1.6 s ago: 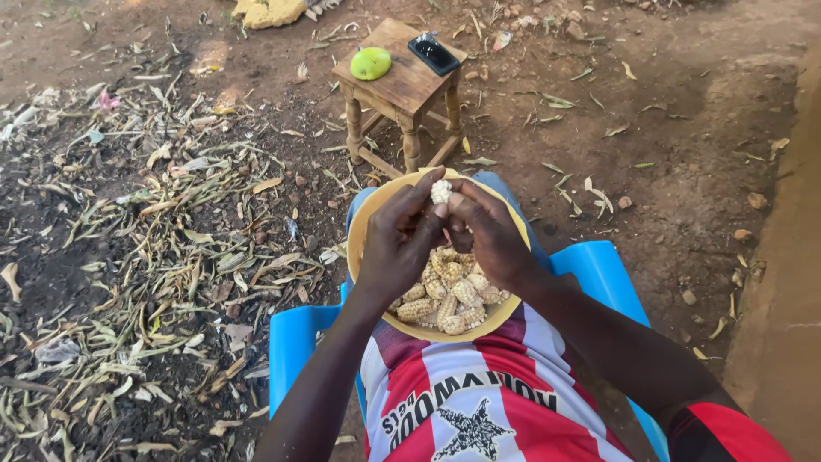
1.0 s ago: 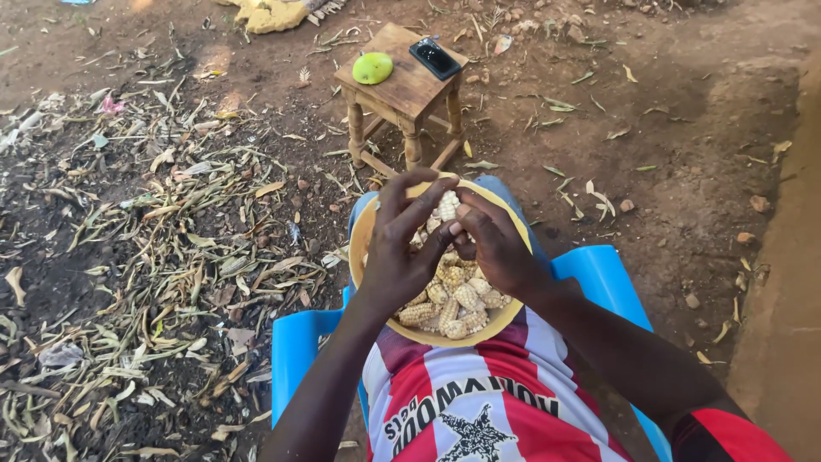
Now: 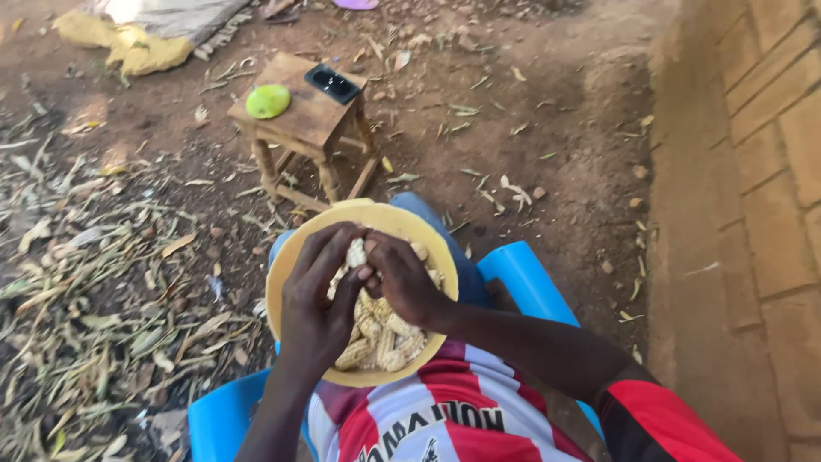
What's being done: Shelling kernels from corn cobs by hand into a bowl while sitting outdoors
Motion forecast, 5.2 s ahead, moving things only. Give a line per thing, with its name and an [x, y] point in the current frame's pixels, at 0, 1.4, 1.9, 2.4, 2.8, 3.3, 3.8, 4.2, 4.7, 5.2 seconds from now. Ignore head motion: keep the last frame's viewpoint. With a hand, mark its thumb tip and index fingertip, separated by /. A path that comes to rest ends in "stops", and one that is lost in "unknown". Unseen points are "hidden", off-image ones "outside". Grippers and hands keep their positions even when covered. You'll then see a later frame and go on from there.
small white corn cob piece: [357, 254] [351, 245] [319, 239] [322, 244] [335, 242] [342, 249] [343, 252] [341, 252] [345, 255] [337, 246]
left hand: [366, 266]/[363, 230] [355, 257]/[353, 226] [330, 245]/[320, 220] [321, 242]/[313, 214] [339, 252]/[321, 214] [348, 261]/[338, 227] [349, 263]/[343, 228] [345, 262]/[338, 226] [351, 263]/[345, 228] [345, 258]/[325, 222]
right hand: [370, 246]/[347, 245] [368, 241]/[350, 240] [340, 218]/[323, 235] [334, 249]/[328, 236] [347, 233]/[338, 229] [348, 241]/[342, 241] [346, 250]/[347, 245] [356, 241]/[344, 245] [356, 237]/[347, 243] [356, 230]/[337, 234]

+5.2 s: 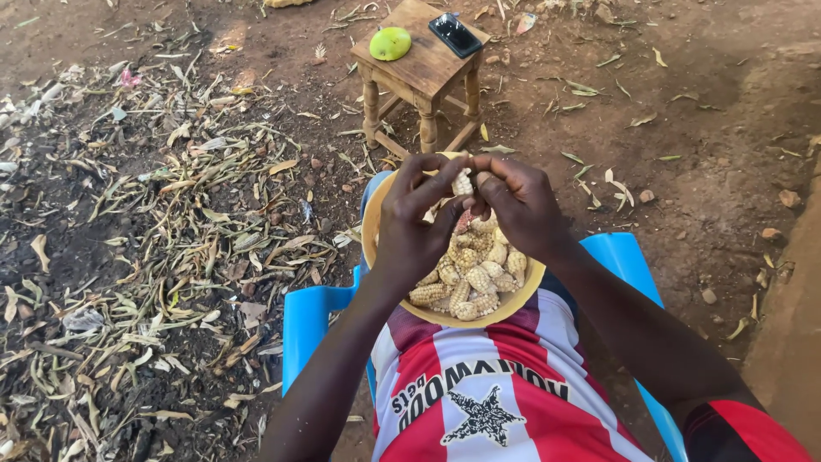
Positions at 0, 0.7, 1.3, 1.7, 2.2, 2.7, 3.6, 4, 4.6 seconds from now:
small white corn cob piece: [462, 184] [473, 194] [471, 194] [471, 190] [477, 196] [465, 189] [475, 197] [482, 202] [471, 195]
left hand: [469, 196]/[465, 154] [476, 205]/[482, 172] [483, 203]/[481, 171] [482, 203]/[473, 163] [488, 204]/[484, 169] [480, 201]/[460, 163] [491, 208]/[481, 175] [492, 206]/[492, 181] [483, 199]/[480, 177]
right hand: [482, 174]/[461, 174] [482, 184]/[466, 190] [482, 181]/[464, 181] [473, 174]/[457, 178] [482, 173]/[465, 187] [482, 165]/[463, 175] [485, 175]/[479, 192] [484, 169]/[476, 186] [480, 171]/[461, 182]

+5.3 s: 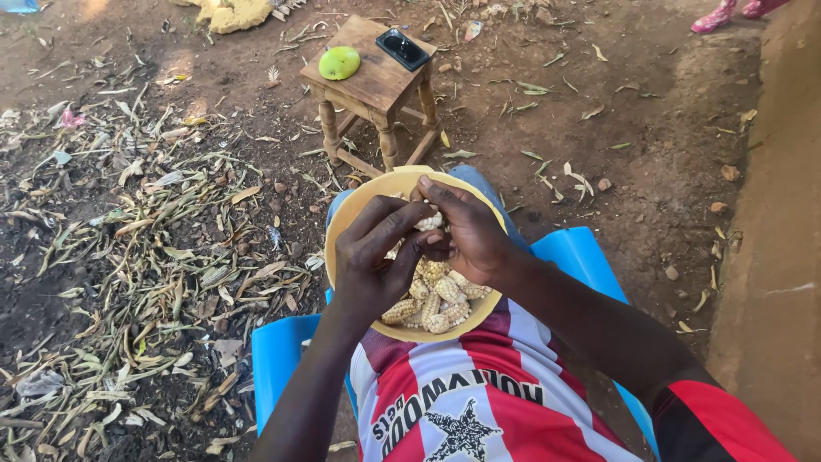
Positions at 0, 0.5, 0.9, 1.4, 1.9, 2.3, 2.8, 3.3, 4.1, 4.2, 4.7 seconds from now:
small white corn cob piece: [430, 221] [416, 213] [406, 200] [404, 203] [391, 205] [391, 210] [390, 210] [393, 211] [391, 205] [394, 207] [404, 212]
left hand: [434, 226]/[435, 210] [425, 223]/[420, 201] [403, 210]/[405, 187] [406, 212]/[398, 182] [401, 207]/[390, 224] [403, 206]/[385, 238] [404, 205]/[382, 246] [407, 206]/[388, 245] [403, 202]/[390, 230] [407, 205]/[392, 232] [411, 215]/[397, 240]
right hand: [420, 179]/[419, 202] [420, 177]/[404, 189] [432, 191]/[412, 186] [423, 206]/[415, 189] [411, 219]/[404, 201] [416, 222]/[397, 211] [408, 231]/[425, 237] [415, 229]/[429, 236] [416, 216]/[406, 204] [416, 221]/[410, 212] [419, 233]/[430, 225]

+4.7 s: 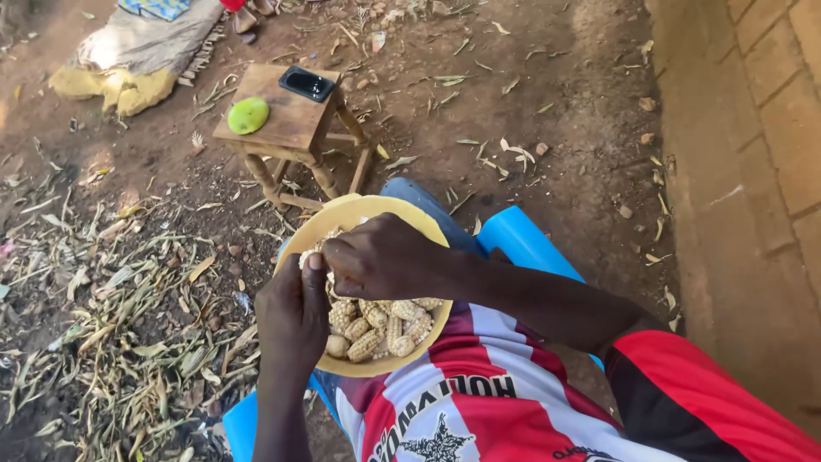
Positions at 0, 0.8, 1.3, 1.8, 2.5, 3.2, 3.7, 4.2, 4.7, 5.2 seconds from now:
small white corn cob piece: [309, 259] [302, 262] [304, 271] [303, 267] [298, 273] [302, 264] [303, 276] [310, 273] stops
left hand: [314, 262]/[312, 288] [310, 263]/[310, 298] [295, 267]/[312, 300] [305, 267]/[310, 305] [303, 269]/[320, 292] [302, 264]/[318, 301] [314, 274]/[315, 307] [311, 275]/[314, 303] [321, 275]/[305, 306] [323, 274]/[318, 296]
right hand: [334, 273]/[341, 262] [321, 270]/[318, 241] [318, 274]/[314, 272] [330, 261]/[332, 264] [333, 279]/[345, 280] [327, 278]/[323, 273] [334, 292]/[310, 260] [336, 281]/[303, 264] [337, 277]/[305, 265] [333, 273]/[323, 271]

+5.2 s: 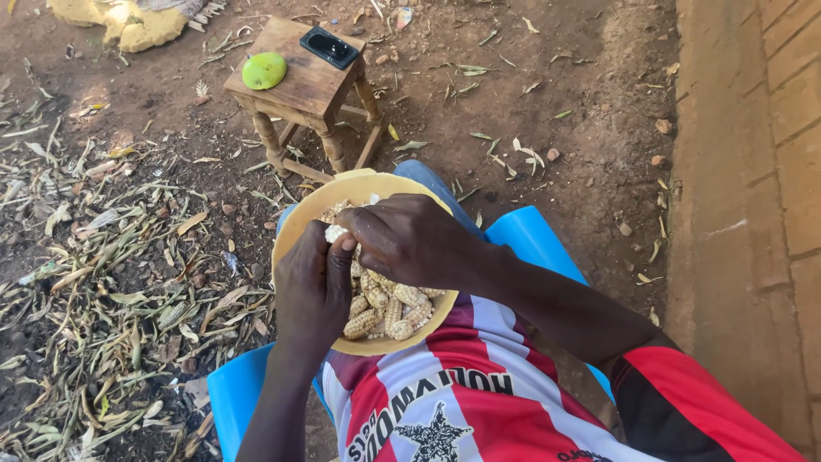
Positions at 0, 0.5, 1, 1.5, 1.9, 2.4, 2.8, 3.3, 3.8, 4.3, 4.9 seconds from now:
left hand: [346, 239]/[335, 261] [342, 238]/[325, 265] [349, 237]/[328, 262] [349, 231]/[326, 261] [345, 236]/[326, 262] [345, 233]/[326, 259] [342, 235]/[325, 257] [349, 230]/[330, 246] [317, 217]/[325, 252] [341, 224]/[325, 243] [344, 228]/[330, 246]
right hand: [357, 239]/[347, 235] [355, 238]/[328, 223] [358, 239]/[347, 230] [359, 240]/[342, 234] [356, 238]/[336, 224] [350, 235]/[333, 218] [352, 240]/[330, 222] [341, 229]/[325, 213] [349, 216]/[327, 205] [344, 233]/[328, 225] [336, 233]/[327, 229]

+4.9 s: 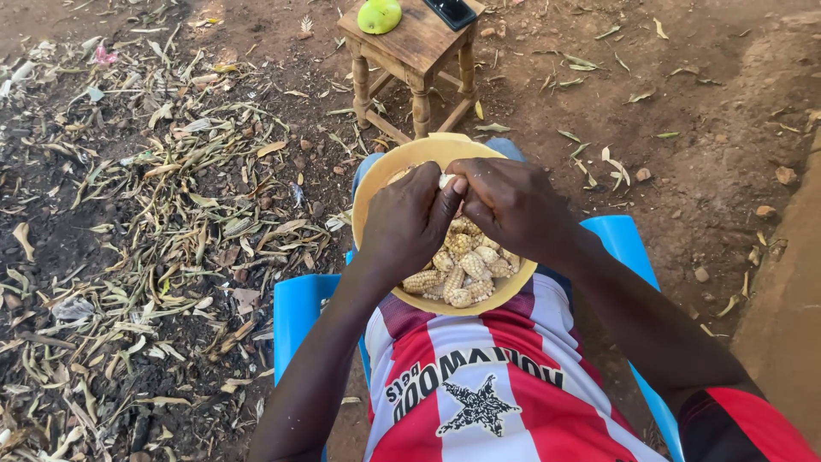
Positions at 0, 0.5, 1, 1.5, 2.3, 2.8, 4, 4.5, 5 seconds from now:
small white corn cob piece: [448, 181] [440, 177] [454, 161] [456, 175] [451, 176] [462, 177] [463, 176] [461, 179] [454, 175]
left hand: [462, 182]/[438, 197] [455, 171]/[437, 201] [451, 167]/[450, 138] [459, 187]/[460, 150] [453, 186]/[457, 154] [462, 189]/[465, 158] [462, 190]/[465, 158] [470, 190]/[467, 159] [463, 189]/[454, 155]
right hand: [457, 184]/[447, 179] [465, 185]/[451, 148] [470, 175]/[457, 149] [466, 177]/[452, 171] [463, 171]/[446, 168] [473, 168]/[459, 170] [478, 165]/[458, 169] [475, 164]/[465, 171] [468, 171]/[454, 166]

